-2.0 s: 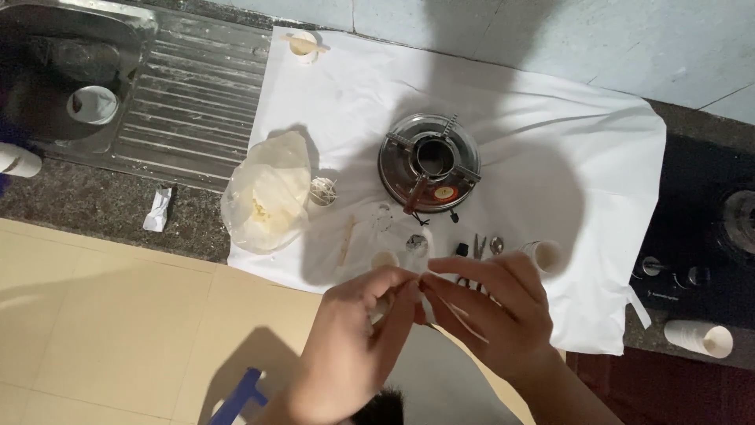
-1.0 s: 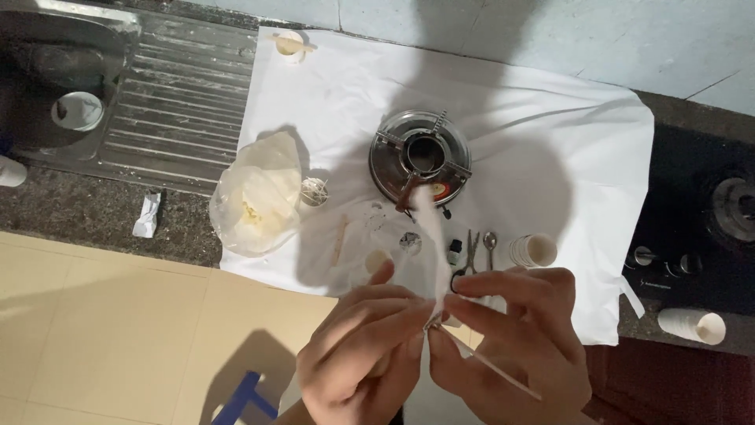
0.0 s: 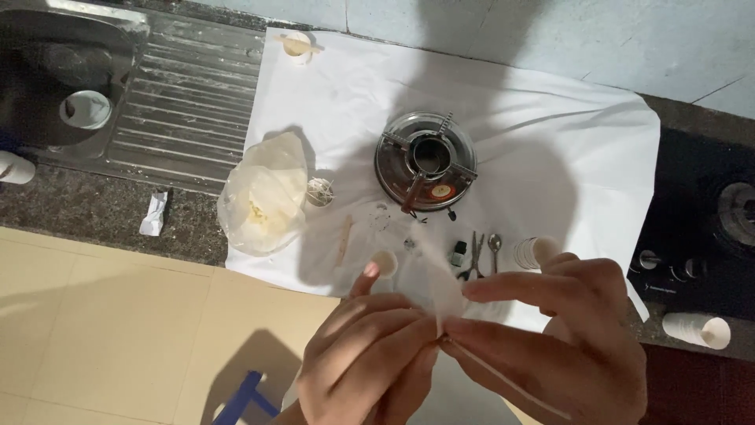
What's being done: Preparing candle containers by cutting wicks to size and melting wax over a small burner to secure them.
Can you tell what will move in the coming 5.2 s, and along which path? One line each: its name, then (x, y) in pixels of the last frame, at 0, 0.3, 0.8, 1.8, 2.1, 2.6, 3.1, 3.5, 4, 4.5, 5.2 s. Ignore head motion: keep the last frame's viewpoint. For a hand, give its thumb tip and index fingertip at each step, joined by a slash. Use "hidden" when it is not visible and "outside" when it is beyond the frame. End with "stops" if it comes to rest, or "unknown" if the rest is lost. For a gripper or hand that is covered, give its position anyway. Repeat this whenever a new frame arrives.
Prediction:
white paper cup: (385, 263) (385, 263) (385, 263) (385, 263) (385, 263) (385, 263) (385, 255) (397, 251) (403, 257) stops
candle wick with metal tab: (505, 378) (485, 348) (469, 293) (436, 271) (423, 278) (415, 278) (419, 269) (420, 256) (417, 252) (416, 252) (410, 247)
roll of glue dots with white backing strip: (444, 289) (376, 331) (338, 230) (324, 247) stops
left hand: (429, 340)/(434, 333) (421, 302)/(424, 312) (334, 235)/(343, 242) (407, 271)/(417, 271) (401, 276)/(407, 283) (396, 281)/(397, 284) (387, 280)/(372, 244) (402, 278)/(396, 239) (410, 282)/(407, 235) (414, 287)/(408, 241) (411, 282)/(406, 236)
right hand: (431, 317)/(455, 325) (430, 311)/(448, 305) (447, 290)/(451, 288) (420, 274)/(421, 269) (408, 283)/(409, 276) (404, 280)/(403, 276) (405, 268)/(406, 268) (408, 260)/(409, 256) (411, 256)/(418, 253) (415, 262)/(419, 258) (408, 253)/(406, 250)

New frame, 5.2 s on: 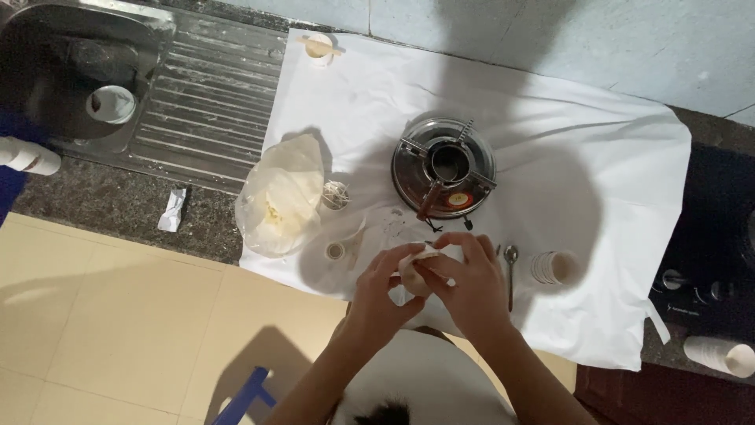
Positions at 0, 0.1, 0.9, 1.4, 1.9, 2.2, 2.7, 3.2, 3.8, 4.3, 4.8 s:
small metal pot with wooden handle: (448, 164) (448, 164) (448, 164) (448, 164) (448, 164) (448, 164) (448, 164) (453, 163) (456, 160) (451, 161) (443, 191)
white paper cup: (416, 275) (416, 274) (417, 274) (400, 264) (385, 257) (388, 255) stops
candle wick with metal tab: (425, 259) (425, 258) (425, 261) (401, 264) (386, 257) (388, 255) (388, 255) (388, 255) (388, 255) (388, 255) hidden
left hand: (425, 294)/(422, 248) (425, 296)/(423, 250) (428, 297)/(422, 253) (410, 280)/(390, 244) (393, 273)/(378, 244) (395, 282)/(369, 256) (386, 290)/(368, 264) (378, 290)/(366, 272) (383, 288)/(364, 268) (395, 266)/(371, 240) (392, 269)/(367, 242)
right hand: (422, 264)/(420, 261) (422, 265)/(421, 264) (417, 278)/(421, 266) (481, 257)/(484, 252) (471, 295)/(465, 306) (454, 288)/(450, 300) (419, 217)/(445, 216) (436, 220)/(444, 224) (461, 206)/(457, 211) (462, 209)/(457, 213) (464, 246)/(459, 247)

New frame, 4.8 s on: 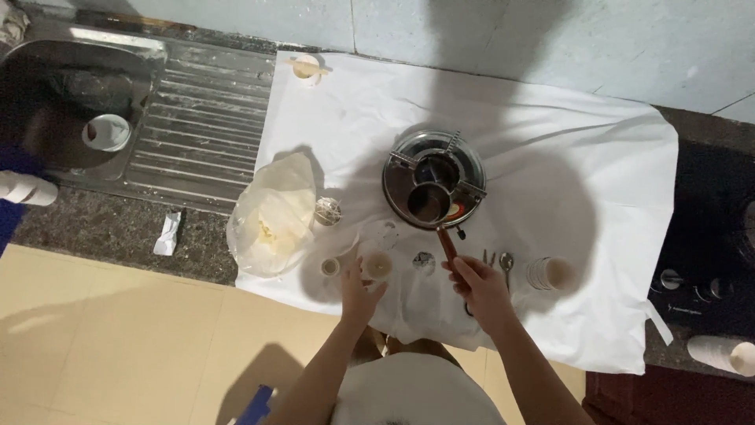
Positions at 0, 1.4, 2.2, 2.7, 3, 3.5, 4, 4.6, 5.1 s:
small metal pot with wooden handle: (429, 204) (400, 256) (399, 258) (398, 264) (395, 268) (390, 262) (389, 260) stops
left hand: (385, 284)/(360, 257) (312, 376)/(297, 365) (304, 380)/(290, 370) (298, 384)/(285, 373) (292, 390)/(281, 378) (286, 409)/(275, 398) (294, 419)/(284, 408) (300, 414)/(288, 403) (299, 415)/(289, 404)
right hand: (453, 259)/(449, 259) (438, 301)/(440, 293) (434, 307)/(437, 295) (427, 319)/(431, 308) (420, 323)/(426, 310) (414, 316)/(423, 304) (414, 311)/(423, 301) stops

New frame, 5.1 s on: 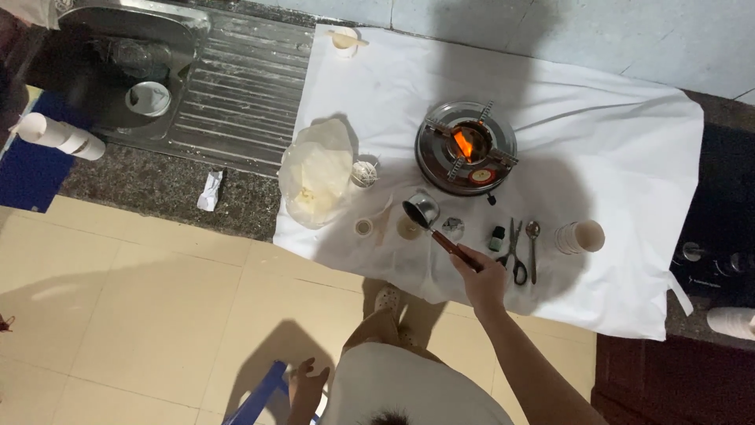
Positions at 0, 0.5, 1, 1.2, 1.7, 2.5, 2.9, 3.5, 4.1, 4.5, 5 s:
small metal pot with wooden handle: (421, 211) (421, 214) (420, 215) (419, 215) (418, 219) (428, 217) (470, 166) (474, 142) stops
left hand: (327, 368)/(316, 360) (329, 370)/(318, 361) (332, 372)/(320, 363) (332, 373)/(320, 365) (332, 375)/(320, 366) (329, 395)/(317, 385) (331, 398)/(318, 389) (328, 396)/(315, 389) (329, 394)/(317, 389) (327, 393)/(316, 391) (319, 387)/(319, 386)
right hand: (452, 256)/(459, 249) (454, 260)/(460, 250) (457, 263)/(462, 252) (457, 263)/(463, 251) (455, 265)/(461, 253) (459, 265)/(454, 264) (497, 207)/(494, 208) (493, 173)/(484, 179) (477, 188)/(474, 188) (465, 197)/(458, 198) (441, 201)/(441, 209)

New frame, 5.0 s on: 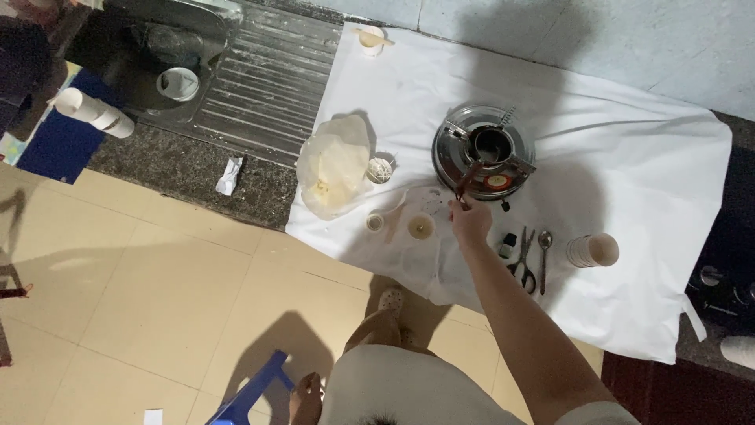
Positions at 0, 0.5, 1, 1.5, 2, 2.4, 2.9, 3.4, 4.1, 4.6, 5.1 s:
flat wooden stick: (393, 226) (393, 226) (393, 226) (393, 226) (393, 226) (393, 226) (392, 219) (399, 228) (430, 242) (431, 232) (426, 230)
left hand: (317, 374)/(317, 374) (319, 366)/(319, 363) (394, 267)/(386, 247) (425, 239)/(412, 210) (424, 242)/(413, 212) (381, 217)/(381, 206) (384, 225)/(379, 222) (403, 238)/(399, 242) (416, 247)/(409, 246) (419, 237)/(416, 232) (418, 233)/(415, 231)
right hand: (453, 199)/(452, 207) (454, 205)/(453, 208) (467, 244)/(477, 242) (479, 277)/(480, 275) (511, 272)/(508, 275) (510, 276)/(506, 277) (514, 286)/(509, 287) (479, 282)/(475, 283) (438, 255)/(438, 259) (439, 241)/(440, 248) (435, 235)/(436, 244)

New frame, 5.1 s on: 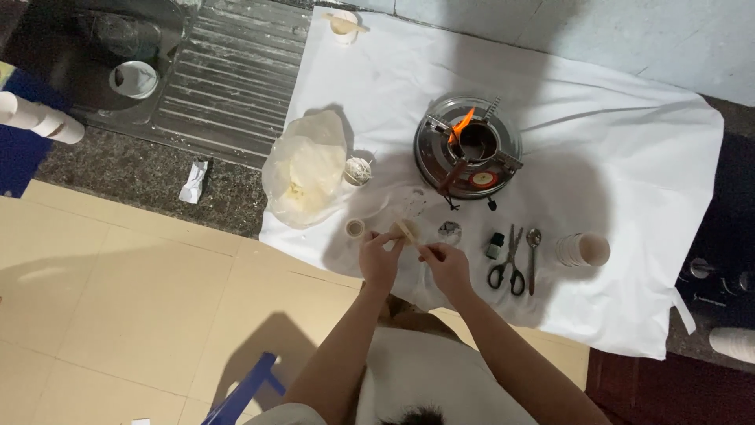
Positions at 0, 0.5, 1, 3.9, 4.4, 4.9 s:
white paper cup: (405, 233) (405, 233) (405, 233) (331, 68) (351, 65) (351, 65)
flat wooden stick: (410, 237) (408, 235) (408, 235) (330, 61) (350, 49) (350, 49)
left hand: (402, 240)/(400, 238) (402, 239)/(399, 238) (387, 238)/(382, 227) (320, 73)/(323, 82) (320, 79)/(317, 86) (319, 127)/(327, 138)

